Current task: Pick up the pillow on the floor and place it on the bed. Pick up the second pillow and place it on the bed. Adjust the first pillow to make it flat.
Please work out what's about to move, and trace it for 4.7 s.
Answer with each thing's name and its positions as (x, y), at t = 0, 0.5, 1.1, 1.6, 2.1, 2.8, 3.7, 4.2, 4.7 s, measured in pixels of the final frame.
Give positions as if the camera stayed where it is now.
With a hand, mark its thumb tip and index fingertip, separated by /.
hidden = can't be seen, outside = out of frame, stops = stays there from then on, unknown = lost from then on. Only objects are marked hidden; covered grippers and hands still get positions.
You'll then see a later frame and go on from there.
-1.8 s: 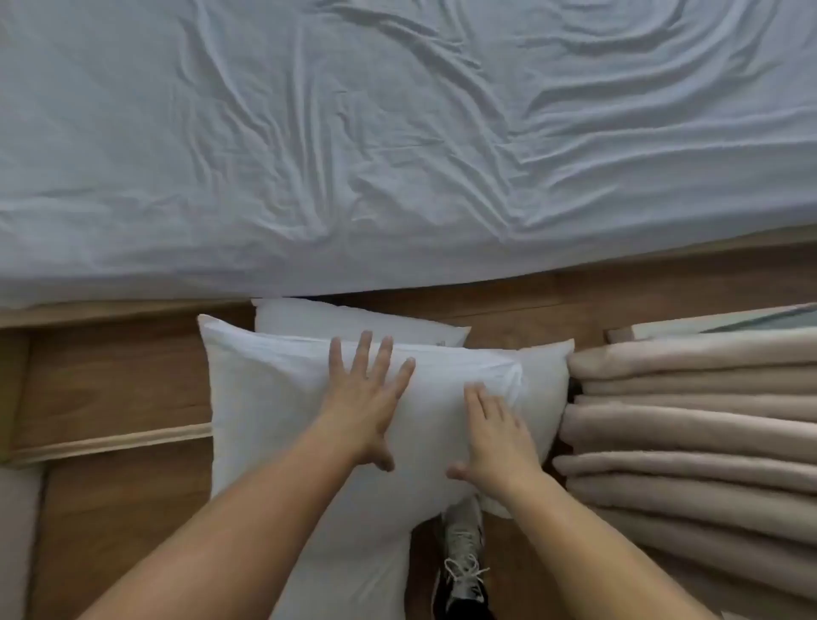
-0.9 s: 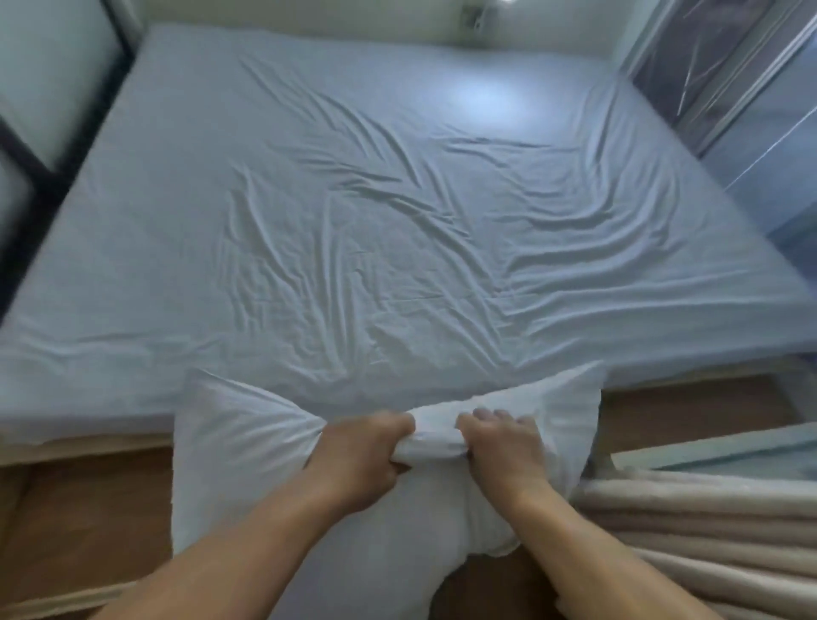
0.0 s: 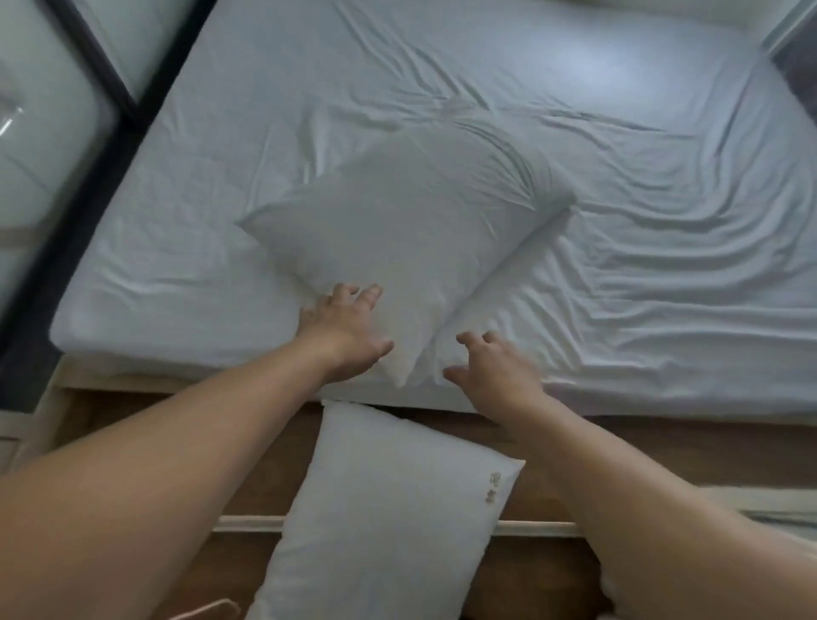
white pillow with gold embroidery: (383, 531) (383, 531) (346, 571) (239, 121) (209, 141) (280, 150) (255, 42) (278, 44) (284, 14)
left hand: (391, 335)/(375, 281) (358, 563)/(356, 468) (335, 543)/(349, 519) (215, 53)/outside (250, 192)/(239, 143) (292, 189)/(262, 162) (243, 2)/outside (302, 58)/(288, 40) (299, 72)/(289, 66)
right hand: (444, 364)/(460, 337) (377, 566)/(412, 478) (399, 547)/(393, 537) (374, 69)/(394, 28) (337, 183)/(380, 146) (319, 176)/(399, 166) (300, 2)/outside (305, 57)/(329, 45) (306, 60)/(328, 59)

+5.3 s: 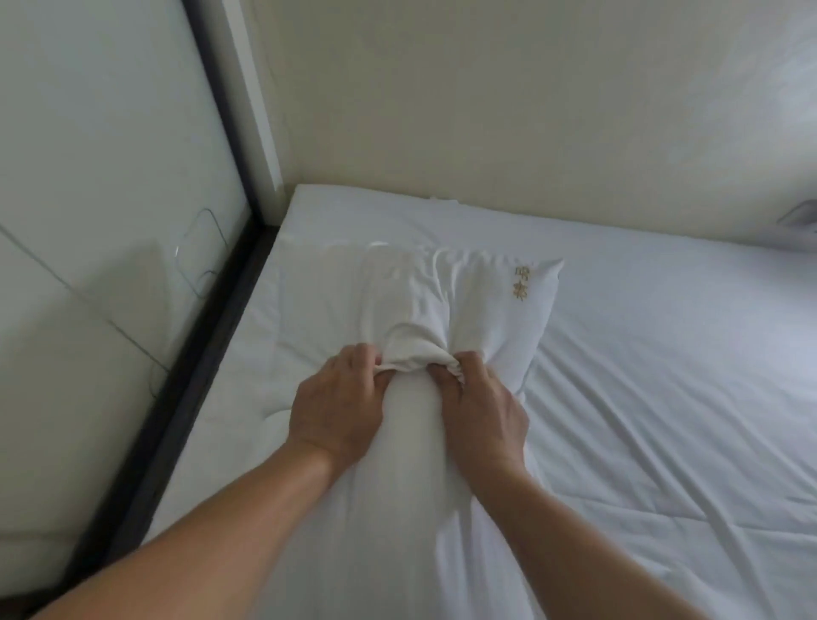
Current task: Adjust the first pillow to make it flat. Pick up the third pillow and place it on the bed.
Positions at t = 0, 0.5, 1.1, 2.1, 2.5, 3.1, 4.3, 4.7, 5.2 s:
white pillow with gold embroidery: (402, 441) (396, 336) (392, 316) (376, 307) (391, 308) (397, 289) (385, 321) stops
left hand: (390, 363)/(375, 360) (390, 293)/(370, 263) (381, 300)/(367, 281) (355, 266)/(300, 250) (351, 264)/(309, 257) (401, 226)/(389, 196) (303, 306)/(268, 297) (300, 327)/(279, 303) (446, 355)/(433, 316)
right hand: (441, 361)/(455, 373) (398, 284)/(422, 261) (390, 290)/(414, 270) (386, 265)/(419, 239) (418, 256)/(450, 242) (415, 243)/(437, 214) (447, 284)/(470, 271) (479, 332)/(506, 320) (465, 383)/(506, 356)

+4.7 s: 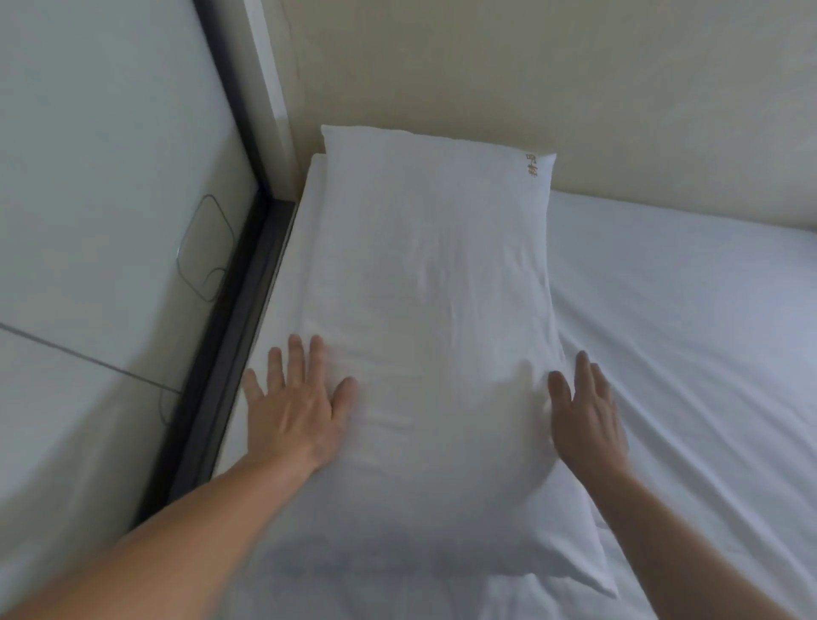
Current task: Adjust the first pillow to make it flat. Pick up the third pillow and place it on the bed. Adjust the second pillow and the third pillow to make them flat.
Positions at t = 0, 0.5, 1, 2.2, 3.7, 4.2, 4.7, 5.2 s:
left hand: (345, 375)/(311, 333) (560, 460)/(523, 381) outside outside unknown
right hand: (557, 375)/(585, 354) (581, 493)/(623, 444) outside outside unknown

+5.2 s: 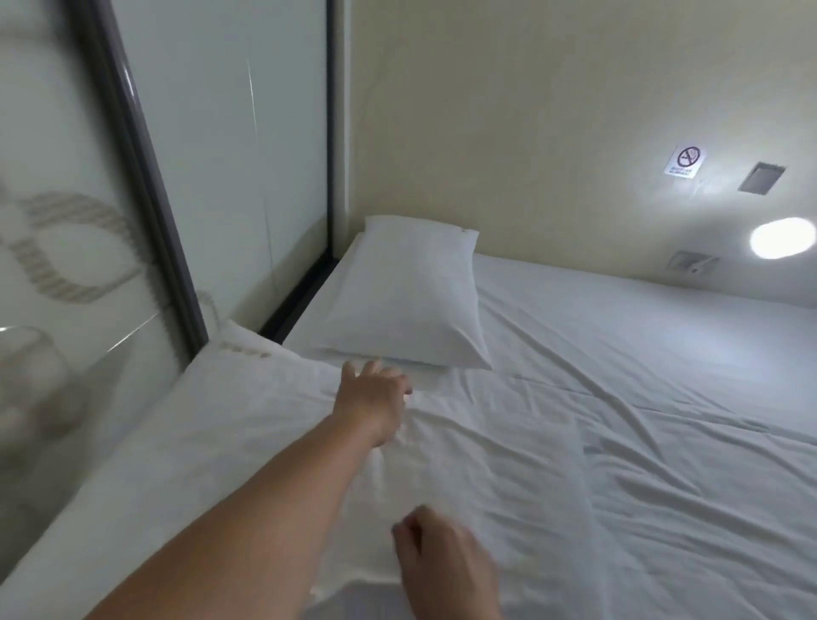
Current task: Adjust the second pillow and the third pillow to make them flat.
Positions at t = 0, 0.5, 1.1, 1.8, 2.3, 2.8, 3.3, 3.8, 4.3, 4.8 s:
white pillow with gold embroidery: (357, 492) (309, 518) (369, 473) (394, 510) (370, 486) (360, 513) (362, 521) (360, 530) (362, 527) (363, 499)
left hand: (397, 394)/(410, 386) (313, 572)/(347, 471) (312, 445)/(325, 446) (365, 466)/(294, 446) (311, 428)/(297, 433) (292, 460)/(276, 443) (287, 510)/(247, 500) (305, 490)/(274, 454) (292, 482)/(271, 449) (351, 432)/(329, 397)
right hand: (393, 521)/(409, 530) (383, 440)/(409, 410) (409, 394)/(428, 420) (428, 470)/(479, 451) (428, 472)/(450, 474) (424, 493)/(454, 487) (437, 481)/(441, 484) (447, 501)/(465, 489) (479, 508)/(509, 492) (403, 467)/(421, 425)

